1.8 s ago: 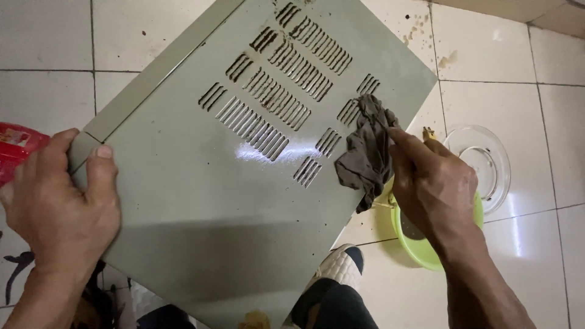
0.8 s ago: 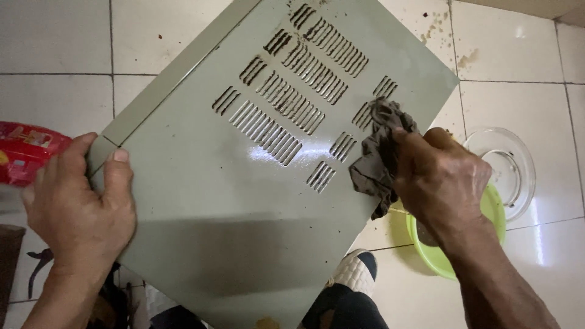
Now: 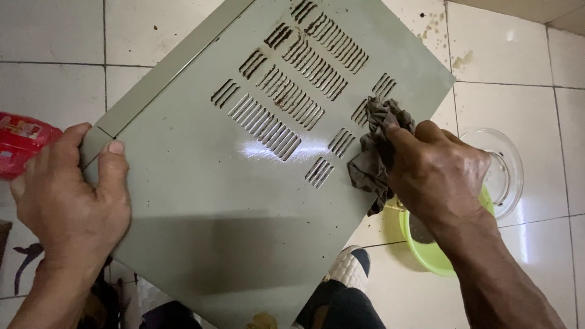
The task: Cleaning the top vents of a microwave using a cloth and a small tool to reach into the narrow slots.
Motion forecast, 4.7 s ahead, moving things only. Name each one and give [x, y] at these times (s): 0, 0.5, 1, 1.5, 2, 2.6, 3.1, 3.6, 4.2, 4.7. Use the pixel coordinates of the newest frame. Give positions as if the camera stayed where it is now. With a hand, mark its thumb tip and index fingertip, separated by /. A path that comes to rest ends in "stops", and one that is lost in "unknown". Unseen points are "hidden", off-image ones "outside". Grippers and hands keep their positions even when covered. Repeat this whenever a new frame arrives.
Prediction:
right hand: [398, 143]/[387, 125] [397, 129]/[406, 145] [391, 130]/[394, 132] [402, 131]/[403, 133] [411, 136]/[401, 126] [404, 123]/[396, 120] [403, 136]/[396, 130] [406, 135]/[398, 126] [405, 126]/[399, 123] [402, 131]/[393, 123]

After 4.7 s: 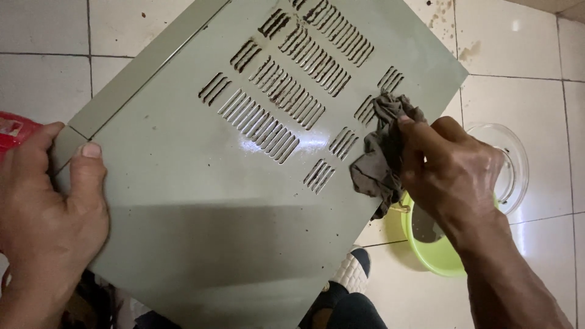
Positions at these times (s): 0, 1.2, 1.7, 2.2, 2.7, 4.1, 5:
small blue-handled screwdriver: hidden [392, 124] [396, 128] [400, 131] [404, 134] [403, 128] hidden
right hand: [410, 131]/[400, 122] [399, 132]/[392, 129] [408, 120]/[400, 119] [413, 116]/[400, 120] [408, 128]/[395, 120] [408, 123]/[390, 122] [402, 140]/[388, 133]

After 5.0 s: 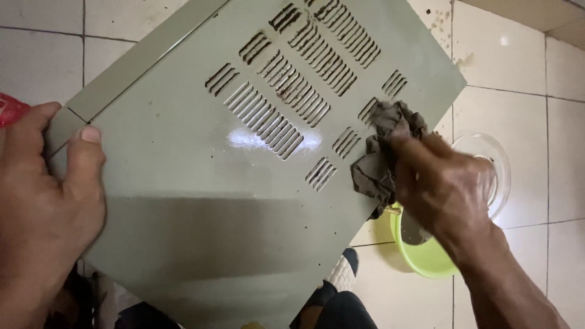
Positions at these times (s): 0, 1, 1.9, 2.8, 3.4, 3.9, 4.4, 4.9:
small blue-handled screwdriver: hidden [402, 132] [390, 132] [406, 135] [396, 131] [402, 136] [409, 141] [401, 156]
right hand: [401, 144]/[389, 136] [406, 137]/[395, 133] [394, 141]/[390, 129] [406, 138]/[401, 132] [401, 134]/[395, 127] [408, 118]/[394, 126] [409, 148]/[404, 138] [387, 147]/[386, 134]

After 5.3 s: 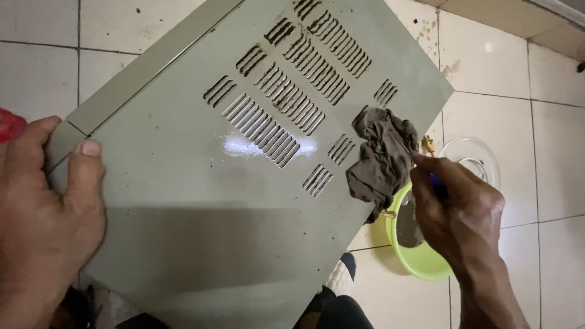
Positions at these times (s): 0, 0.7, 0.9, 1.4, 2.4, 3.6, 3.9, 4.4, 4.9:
gray-brown cloth rag: [382, 159] [371, 151] [373, 154] [368, 154] [373, 158] [380, 155] [384, 153] stops
small blue-handled screwdriver: [432, 179] [398, 142] [406, 154] [376, 138] hidden hidden hidden hidden [418, 148]
right hand: [416, 172]/[413, 160] [385, 133]/[382, 123] [391, 145]/[387, 132] [385, 146]/[375, 145] [392, 125]/[400, 159] [415, 135]/[409, 139] [429, 121]/[418, 125] [414, 122]/[406, 134] [411, 146]/[405, 141]

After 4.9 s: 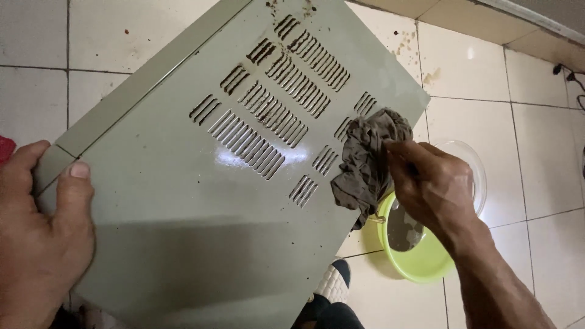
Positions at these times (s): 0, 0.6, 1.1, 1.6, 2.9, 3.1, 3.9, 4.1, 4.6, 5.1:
gray-brown cloth rag: [367, 162] [368, 160] [366, 161] [364, 160] [365, 163] [365, 164] [366, 164] [371, 160] [363, 160] [378, 156]
small blue-handled screwdriver: [398, 155] [414, 154] [408, 156] [396, 166] [378, 116] [377, 117] [394, 119] [398, 120] [393, 142] [442, 97]
right hand: [391, 154]/[386, 149] [398, 146]/[395, 138] [392, 144]/[390, 137] [381, 156]/[377, 145] [385, 111]/[370, 112] [384, 114]/[378, 135] [384, 119]/[373, 128] [391, 113]/[379, 113] [381, 133]/[375, 125] [417, 96]/[434, 88]

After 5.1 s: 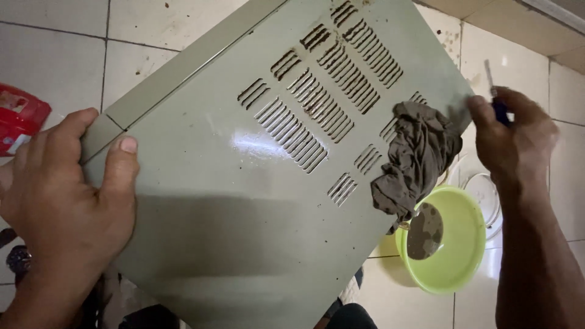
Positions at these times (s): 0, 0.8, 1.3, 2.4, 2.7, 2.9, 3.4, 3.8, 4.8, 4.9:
gray-brown cloth rag: [416, 160] [399, 165] [398, 172] [389, 176] [388, 179] stops
small blue-handled screwdriver: [498, 105] [431, 162] [454, 184] [393, 185] [373, 202] [372, 201] [372, 193] [376, 190] [384, 188] [376, 190]
right hand: [471, 101]/[489, 94] [415, 159]/[422, 149] [442, 177]/[444, 153] [394, 201]/[391, 189] [386, 217]/[377, 206] [386, 216]/[377, 209] [384, 204]/[381, 208] [386, 205]/[378, 202] [393, 202]/[388, 199] [383, 204]/[383, 207]

